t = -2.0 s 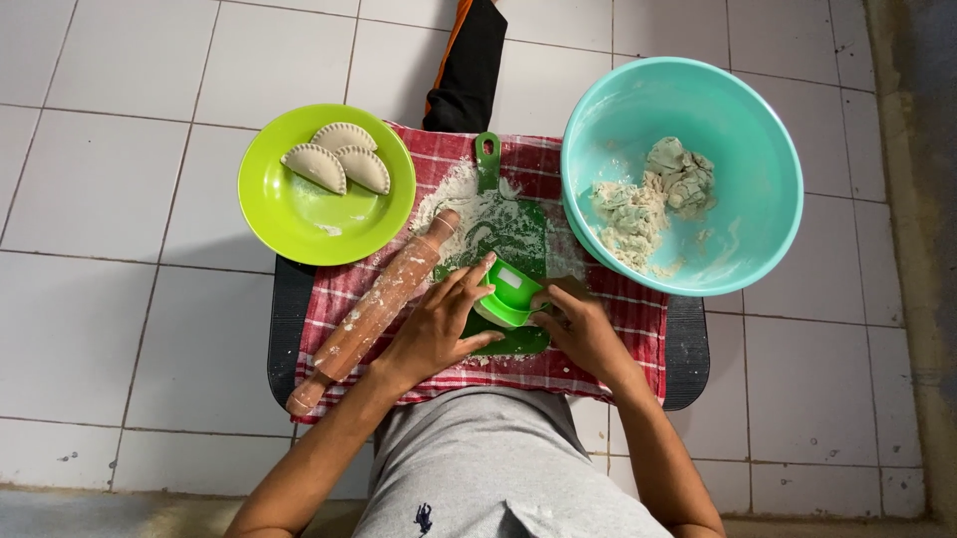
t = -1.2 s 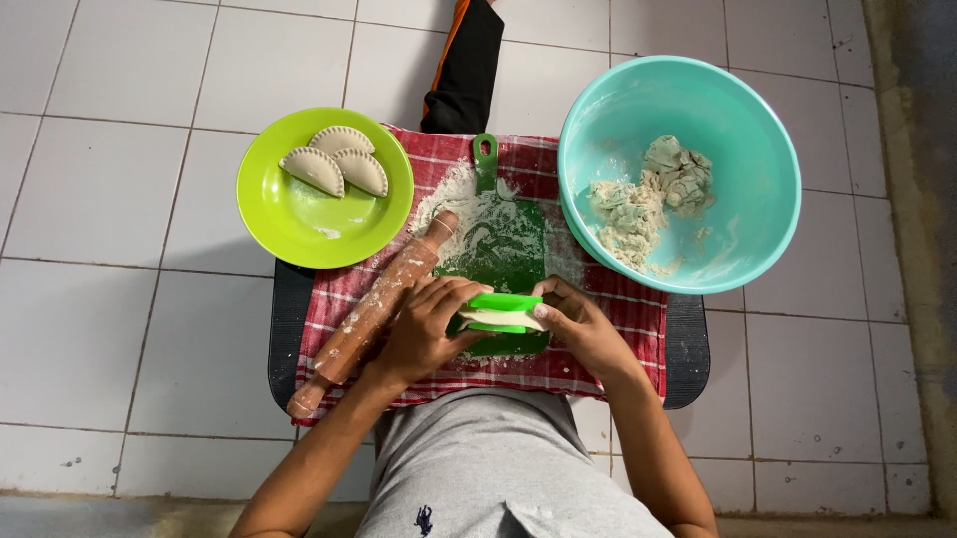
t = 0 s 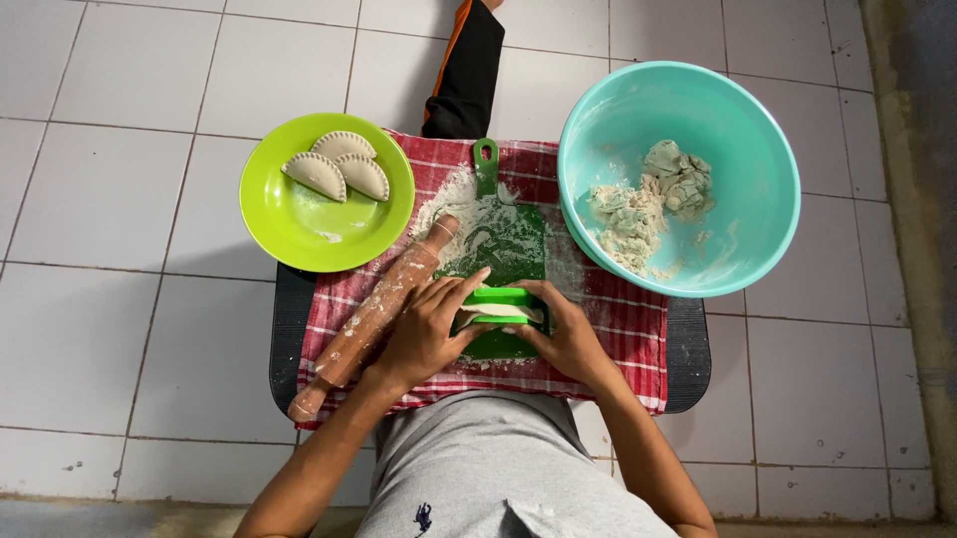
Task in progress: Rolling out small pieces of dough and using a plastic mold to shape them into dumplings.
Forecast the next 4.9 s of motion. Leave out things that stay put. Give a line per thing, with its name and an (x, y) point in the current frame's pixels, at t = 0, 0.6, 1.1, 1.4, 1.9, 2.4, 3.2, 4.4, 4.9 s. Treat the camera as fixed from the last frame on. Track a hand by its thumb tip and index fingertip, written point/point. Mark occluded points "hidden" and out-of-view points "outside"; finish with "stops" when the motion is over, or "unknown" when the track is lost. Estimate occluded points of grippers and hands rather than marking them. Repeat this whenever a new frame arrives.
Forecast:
small scrap of excess dough: (499, 311) (499, 314) (508, 303) (500, 303) (507, 308) (529, 312) (543, 305) (517, 277) (519, 279)
left hand: (491, 328)/(488, 275) (489, 328)/(489, 293) (476, 317)/(487, 289) (475, 305)/(478, 298) (493, 313)/(497, 302) (523, 320)/(529, 305) (523, 343)/(518, 298) (519, 288)/(520, 279) (521, 298)/(513, 263)
right hand: (513, 328)/(515, 286) (513, 332)/(508, 292) (533, 316)/(530, 281) (527, 323)/(527, 287) (515, 331)/(511, 290) (514, 330)/(509, 288) (543, 307)/(534, 294) (529, 286)/(539, 285) (505, 288)/(517, 259)

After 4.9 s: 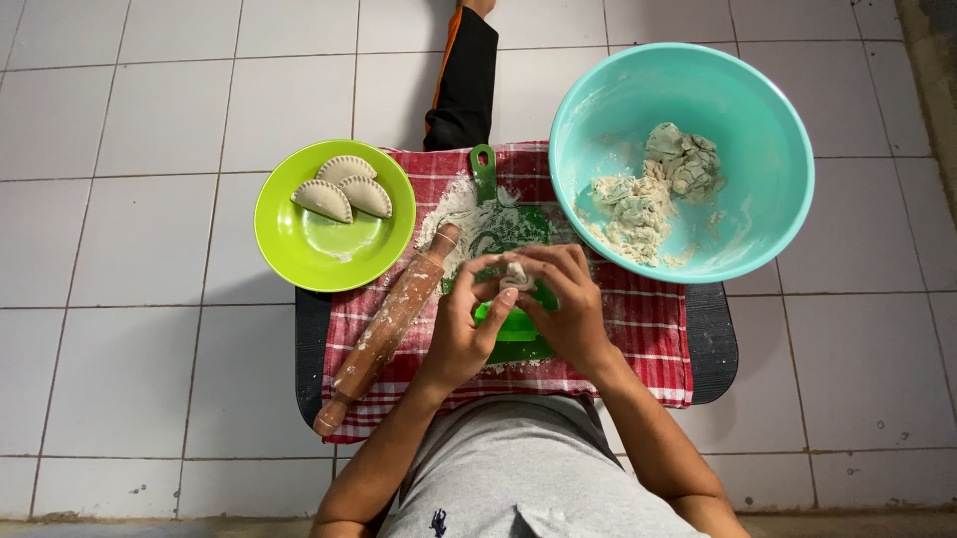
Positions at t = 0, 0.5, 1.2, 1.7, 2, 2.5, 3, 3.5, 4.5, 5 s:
green plastic dumpling mold: (507, 321) (503, 318) (507, 313) (505, 281) stops
crimped half-moon dumpling: hidden hidden hidden hidden hidden (506, 293) (505, 296) (507, 298) (498, 277) (502, 265)
small scrap of excess dough: (514, 276) (637, 195) hidden hidden hidden hidden hidden hidden hidden hidden
left hand: (515, 295)/(508, 261) (508, 325)/(510, 284) (501, 311)/(503, 302) (509, 310)/(504, 303) (500, 301)/(502, 296) (468, 276)/(484, 238) (495, 313)/(501, 258) (496, 314)/(495, 267) (493, 289)/(487, 269) (493, 278)/(489, 249)
right hand: (504, 287)/(511, 257) (633, 211)/(625, 189) (552, 320)/(537, 326) (531, 299)/(523, 298) (535, 302)/(526, 299) (537, 307)/(546, 300) (519, 315)/(513, 283) (520, 319)/(509, 274) (525, 264)/(506, 276) (515, 277)/(506, 245)

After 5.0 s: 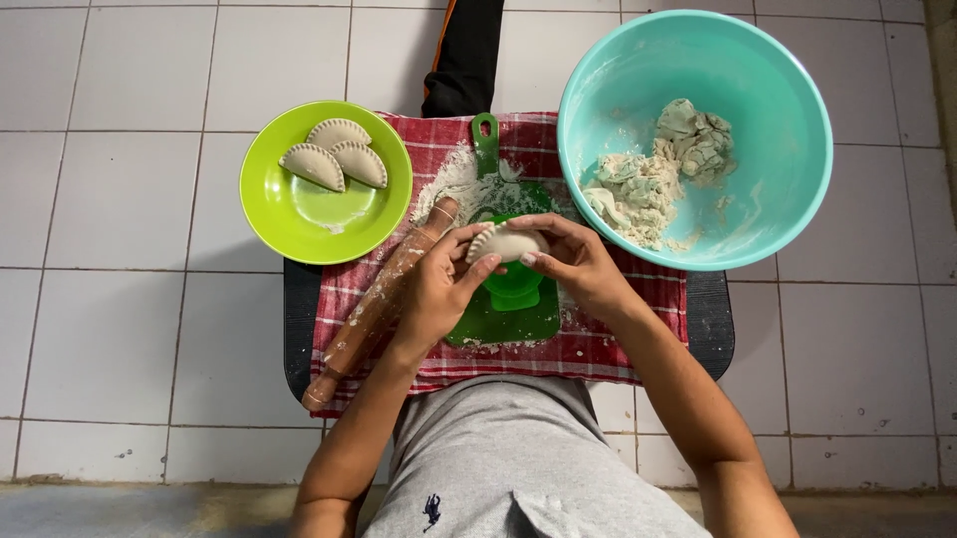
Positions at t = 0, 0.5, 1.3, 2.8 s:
crimped half-moon dumpling: (505, 245) (479, 245) (391, 239) (343, 170)
left hand: (497, 259)/(492, 228) (471, 260)/(465, 236) (361, 248)/(360, 230) (217, 166)/(214, 148)
right hand: (520, 259)/(511, 224) (500, 248)/(490, 221) (392, 244)/(393, 218) (377, 139)/(364, 108)

